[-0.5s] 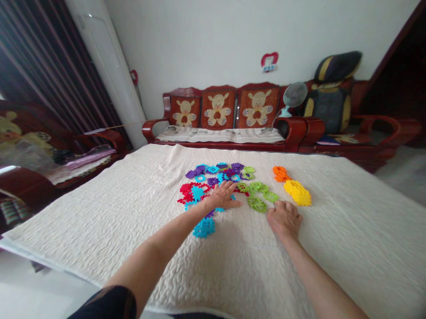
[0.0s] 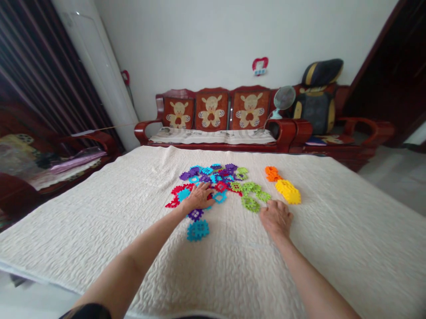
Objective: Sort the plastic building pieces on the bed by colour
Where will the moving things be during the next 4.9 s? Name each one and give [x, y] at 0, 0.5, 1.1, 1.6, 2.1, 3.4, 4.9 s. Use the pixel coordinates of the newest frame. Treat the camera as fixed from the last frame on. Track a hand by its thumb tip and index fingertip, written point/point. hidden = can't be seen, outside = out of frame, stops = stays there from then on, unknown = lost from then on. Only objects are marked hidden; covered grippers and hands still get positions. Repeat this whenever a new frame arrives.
left hand: [214, 200]/[214, 194] [228, 200]/[231, 191] [213, 186]/[212, 189] [230, 173]/[231, 170] [220, 179]/[220, 179] [222, 175]/[217, 172] unknown

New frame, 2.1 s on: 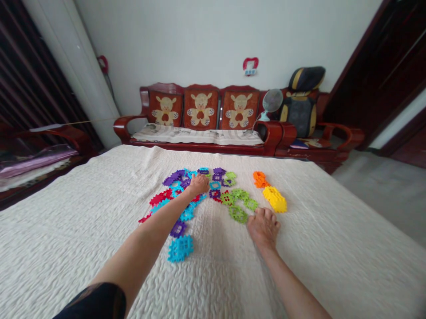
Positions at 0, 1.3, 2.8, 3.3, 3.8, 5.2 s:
left hand: [207, 185]/[206, 185] [209, 180]/[204, 176] unknown

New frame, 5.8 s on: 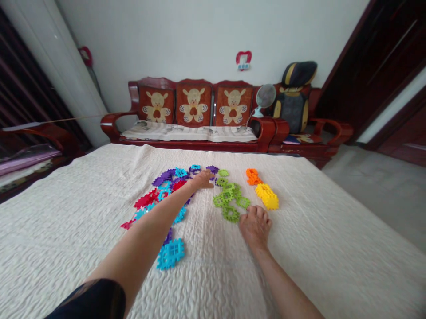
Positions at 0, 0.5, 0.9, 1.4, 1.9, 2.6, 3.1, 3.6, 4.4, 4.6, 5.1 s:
heap of red, purple and blue pieces: [168, 190] [168, 190] [168, 190] [168, 190] [168, 190] [166, 194] [162, 201] [158, 199] [165, 189] [166, 190] [171, 193]
light blue grid piece: [171, 253] [171, 253] [171, 253] [171, 253] [171, 253] [171, 253] [171, 253] [166, 243] [162, 216] [161, 216] [157, 219]
light blue piece with round hole: hidden hidden hidden hidden hidden hidden [148, 234] [148, 234] [135, 234] [131, 233] [135, 234]
left hand: [210, 185]/[213, 178] [216, 187]/[216, 178] [201, 182]/[204, 176] [202, 175]/[205, 165] [215, 177]/[217, 172] [204, 200]/[204, 190] [183, 266]/[186, 236] [177, 250]/[176, 226] [174, 223]/[170, 203] [180, 221]/[180, 204] [176, 178]/[179, 174]

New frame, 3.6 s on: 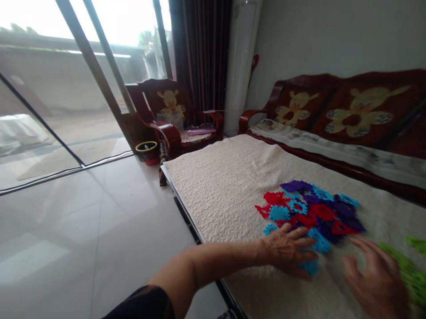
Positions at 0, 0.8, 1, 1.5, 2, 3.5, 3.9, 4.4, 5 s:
heap of red, purple and blue pieces: [308, 213] [314, 207] [314, 208] [311, 214] [293, 198] [288, 212] [296, 208] [292, 203] [290, 199]
light blue grid piece: [308, 264] [309, 233] [308, 233] [307, 233] [307, 233] [307, 233] [300, 236] [294, 233] [296, 224]
red triangle piece: [263, 211] [263, 211] [263, 211] [263, 211] [263, 211] hidden hidden [253, 208] [253, 206]
solid light blue piece: [279, 213] [279, 213] [279, 213] [279, 213] [279, 213] hidden hidden [269, 200] [262, 197]
light blue piece with round hole: [271, 230] [270, 225] [270, 224] [278, 225] stops
left hand: [311, 281]/[314, 255] [310, 248]/[310, 224] [319, 253]/[322, 234] [324, 202]/[326, 198] [362, 216]/[358, 206] [323, 187]/[319, 184] [290, 233]/[296, 214] [285, 243]/[297, 224] [293, 226]/[298, 213]
right hand: [344, 245]/[341, 230] [318, 222]/[316, 215] [326, 224]/[324, 217] [324, 224]/[327, 216] [326, 216]/[344, 212] [337, 212]/[342, 206] [320, 223]/[331, 216] [303, 237]/[318, 223] [305, 227]/[318, 213]

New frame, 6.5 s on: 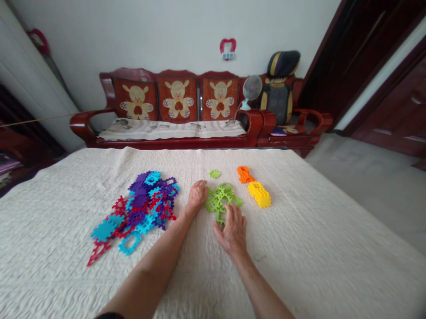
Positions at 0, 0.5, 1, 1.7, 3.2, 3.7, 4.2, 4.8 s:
solid green square piece: [215, 174] [215, 174] [215, 174] [215, 174] [222, 176] [226, 171] stops
green toothed piece: [237, 201] [237, 201] [230, 191] hidden hidden hidden hidden hidden
left hand: [205, 188]/[208, 183] [204, 188]/[208, 185] [204, 188]/[208, 185] [207, 185]/[210, 183] [204, 184]/[207, 182] [205, 185]/[208, 182] [205, 185]/[209, 183] [197, 181]/[200, 182]
right hand: [217, 222]/[224, 205] [218, 224]/[223, 208] [225, 192]/[228, 183] [218, 193]/[217, 184] [219, 179]/[223, 174] [224, 173]/[227, 171] [225, 182]/[223, 179] [227, 185]/[222, 183]

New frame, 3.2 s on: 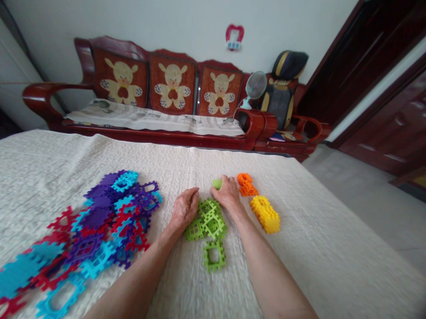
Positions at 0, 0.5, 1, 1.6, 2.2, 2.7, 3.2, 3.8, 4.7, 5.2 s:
solid green square piece: [218, 183] [222, 176] stops
green square window piece: [195, 229] [195, 229] [195, 229] [195, 229] [195, 229] [195, 229] [195, 229] [195, 229] [195, 229] [183, 227]
left hand: [195, 194]/[199, 191] [196, 194]/[200, 191] [197, 194]/[201, 191] [185, 188]/[189, 188] [185, 190]/[188, 185] [189, 192]/[188, 186] [189, 190]/[188, 186] stops
right hand: [214, 187]/[219, 180] [220, 179]/[224, 177] [221, 192]/[219, 187] [223, 195]/[218, 192] [223, 194]/[218, 192] [222, 194]/[217, 193] [222, 195]/[217, 194] [219, 199]/[215, 198] [212, 212]/[208, 207] [212, 214]/[209, 198]

